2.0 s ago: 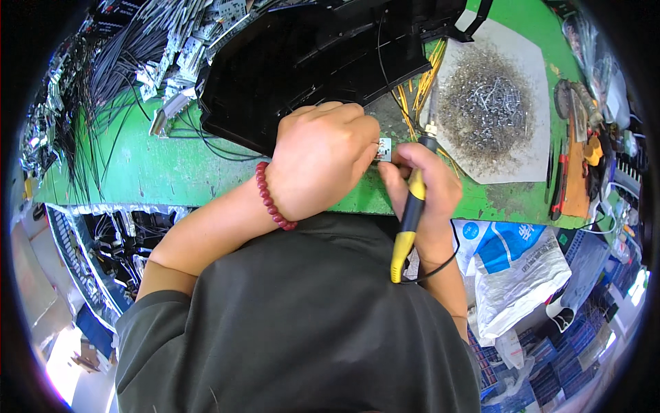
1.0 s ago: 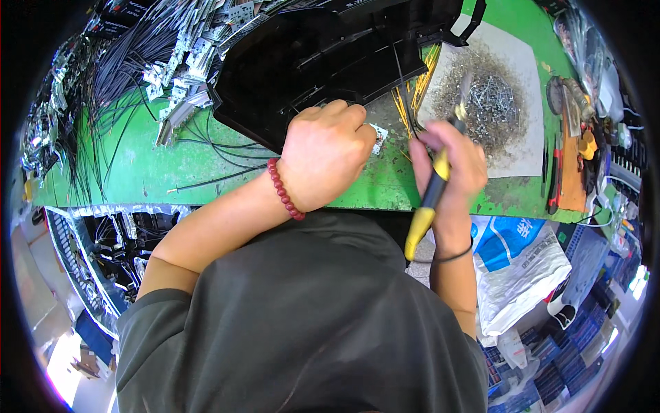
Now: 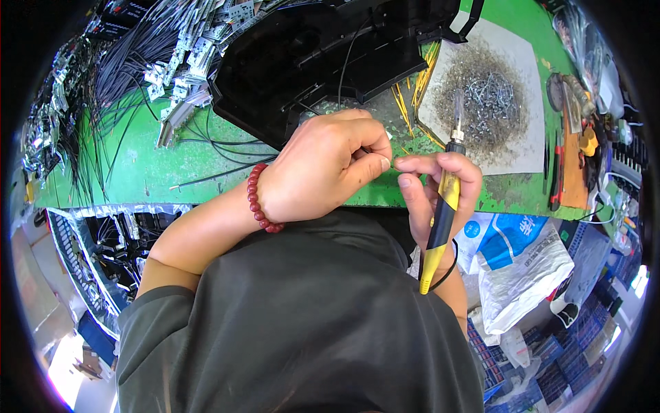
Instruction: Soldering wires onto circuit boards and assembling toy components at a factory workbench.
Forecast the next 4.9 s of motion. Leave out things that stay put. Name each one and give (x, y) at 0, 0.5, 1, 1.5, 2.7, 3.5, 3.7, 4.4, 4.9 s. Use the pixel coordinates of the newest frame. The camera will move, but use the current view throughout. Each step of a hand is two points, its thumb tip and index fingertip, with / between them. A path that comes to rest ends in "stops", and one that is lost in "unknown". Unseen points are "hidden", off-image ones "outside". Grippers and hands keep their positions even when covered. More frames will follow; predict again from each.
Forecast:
yellow and black soldering iron: (449, 191) (443, 197) (453, 194) (456, 199) (443, 217) (448, 216) (446, 215) (439, 216) (446, 217)
left hand: (381, 160)/(375, 159) (380, 162)/(370, 163) (372, 157)/(369, 151) (365, 141)/(361, 139) stops
right hand: (402, 177)/(439, 156) (386, 182)/(429, 159) (415, 173)/(436, 159) (458, 213)/(447, 155) (425, 211)/(438, 195) (432, 210)/(443, 194) (428, 209)/(441, 193) (418, 209)/(434, 194) (431, 215)/(443, 194)

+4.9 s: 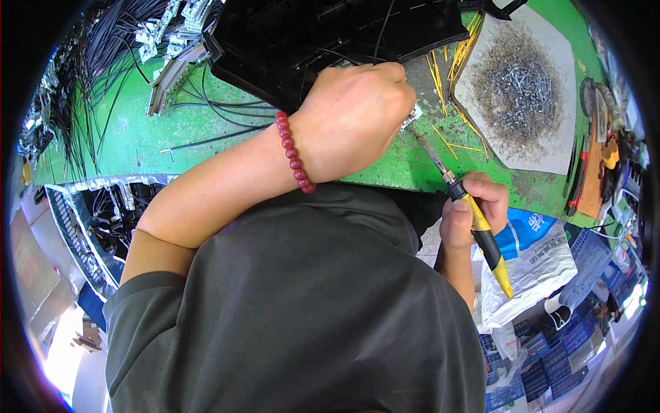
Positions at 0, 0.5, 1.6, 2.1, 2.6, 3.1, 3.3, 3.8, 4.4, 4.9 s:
yellow and black soldering iron: (472, 210) (470, 208) (456, 137) (559, 152) (579, 204) (493, 161) (491, 158) (563, 188) (483, 136) (449, 141)
black plastic toy housing: (339, 33) (339, 33) (339, 33) (339, 33) (465, 13) outside outside (215, 40) (123, 306) (114, 279)
chrome toy light with black wires: (168, 82) (168, 82) (168, 82) (168, 82) hidden (286, 5) (269, 80) (259, 190) hidden hidden
left hand: (393, 111)/(388, 107) (393, 112)/(388, 106) (400, 106)/(400, 97) (369, 83)/(421, 35) unknown
right hand: (457, 206)/(470, 183) (453, 199)/(466, 183) (422, 138)/(419, 119) (486, 92)/(541, 100) (571, 152)/(604, 170) (479, 113)/(487, 87) (483, 114)/(477, 88) (503, 131)/(550, 107) (431, 80)/(459, 42) (398, 93)/(421, 51)

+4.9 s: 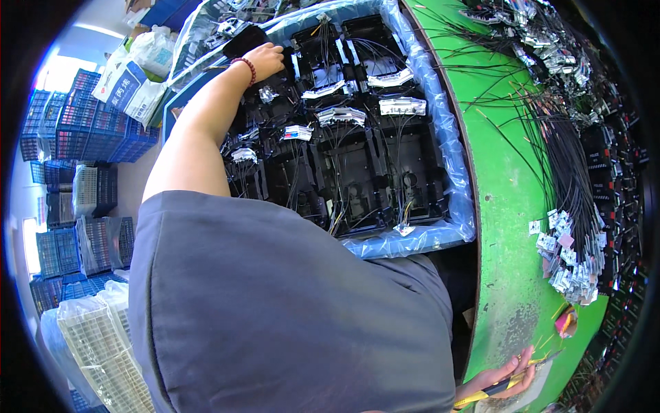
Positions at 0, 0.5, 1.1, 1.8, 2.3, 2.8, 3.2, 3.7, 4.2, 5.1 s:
yellow and black soldering iron: (507, 383) (502, 381) (500, 383) (494, 389) (496, 388) (486, 386) outside outside outside (472, 393)
black plastic toy housing: (245, 43) (248, 85) hidden hidden hidden hidden hidden hidden hidden hidden
small white circuit board with black wire: hidden hidden hidden hidden (497, 365) (500, 345) stops
short yellow wire pieces: hidden hidden hidden hidden hidden hidden hidden hidden (566, 335) (500, 341)
left hand: (274, 68)/(275, 68) (253, 93)/(248, 76) (268, 75)/(268, 73) (566, 233)/(571, 236) (494, 353)/(501, 357) (523, 320)/(527, 320) (566, 311)/(566, 309) (567, 317)/(569, 313) (567, 328)/(569, 324) (490, 327)/(491, 328)
right hand: (519, 362)/(533, 364) (513, 361)/(528, 361) (506, 361)/(520, 367) (499, 369)/(513, 375) (492, 368)/(508, 373) (494, 366)/(506, 369) outside (484, 412)/outside outside (474, 387)/(478, 384)

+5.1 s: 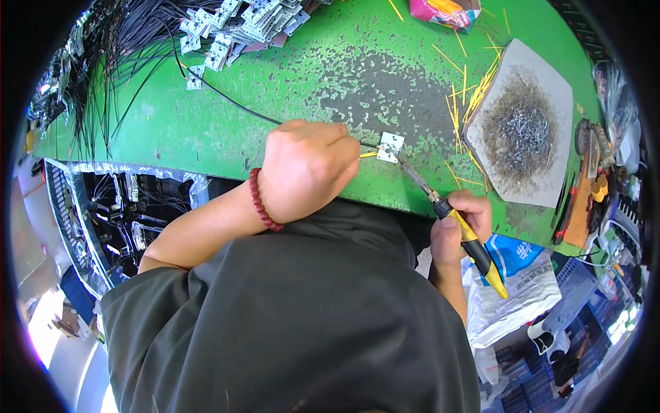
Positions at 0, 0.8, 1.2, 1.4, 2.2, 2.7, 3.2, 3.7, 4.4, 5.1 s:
yellow and black soldering iron: (458, 225) (448, 226) (431, 205) (424, 201) (457, 230) (448, 231) (447, 210) (430, 197) (481, 202) (480, 184)
left hand: (348, 155)/(344, 160) (351, 156)/(343, 159) (349, 155)/(343, 157) (336, 153)/(333, 156) (357, 159)/(350, 163) (357, 158)/(350, 162) (358, 159)/(351, 162) (317, 144)/(314, 145) (455, 16)/(459, 11) unknown
right hand: (446, 220)/(457, 203) (429, 218)/(443, 201) (400, 179)/(411, 158) (396, 171)/(399, 153) (446, 224)/(456, 205) (429, 220)/(444, 204) (416, 199)/(442, 172) (402, 169)/(407, 153) (468, 179)/(480, 155) (470, 171)/(477, 149)

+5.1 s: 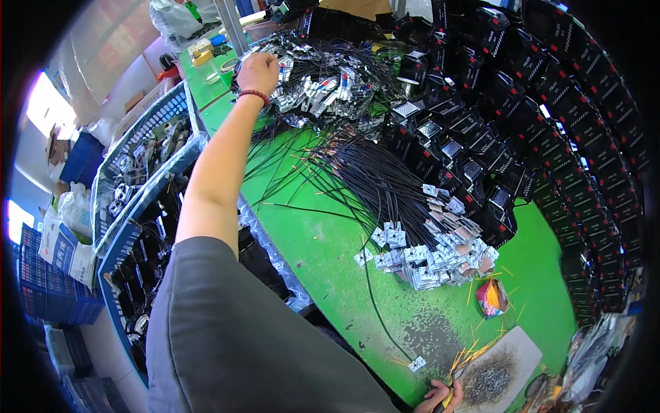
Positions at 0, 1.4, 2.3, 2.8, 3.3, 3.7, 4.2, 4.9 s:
yellow and black soldering iron: (447, 398) outside outside (446, 394) (419, 381) (423, 381) (429, 379) (419, 383)
chrome toy light with black wires: hidden (504, 366) (523, 297) (383, 270) (363, 258) stops
left hand: (281, 60)/(278, 61) (505, 388)/(513, 390) (527, 317)/(536, 308) (381, 287)/(401, 267) (420, 360)/(424, 361) (424, 349)/(423, 350) (424, 349)/(419, 350) (410, 338)/(411, 340)
right hand: (445, 389)/(455, 380) (491, 408)/(509, 411) (467, 395)/(480, 393) (446, 378)/(453, 374) (415, 374)/(433, 371) (422, 373)/(439, 374) (428, 371)/(442, 371) (420, 373)/(435, 373)

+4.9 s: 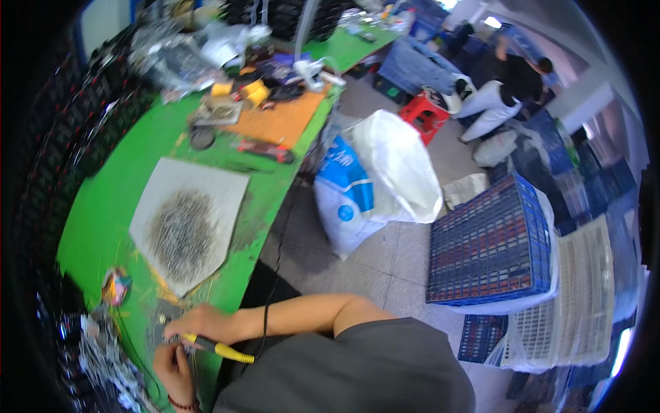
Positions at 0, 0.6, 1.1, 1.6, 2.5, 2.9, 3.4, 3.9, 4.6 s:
yellow and black soldering iron: (196, 340) (212, 313) (208, 311) (207, 314) (204, 316) (216, 268) (259, 192) (256, 198) (227, 297)
left hand: (177, 350)/(178, 348) (193, 343)/(190, 343) (192, 341)/(186, 342) (193, 342)/(190, 344) (195, 340)/(191, 342) (198, 343)/(192, 343) (197, 338)/(192, 339) (195, 336)/(192, 338) (195, 333)/(192, 336)
right hand: (187, 344)/(174, 337) (199, 322)/(186, 309) (201, 325)/(185, 309) (200, 327)/(184, 312) (197, 334)/(180, 319) (208, 279)/(198, 260) (243, 197)/(240, 189) (243, 203)/(241, 191) (218, 308)/(219, 294)

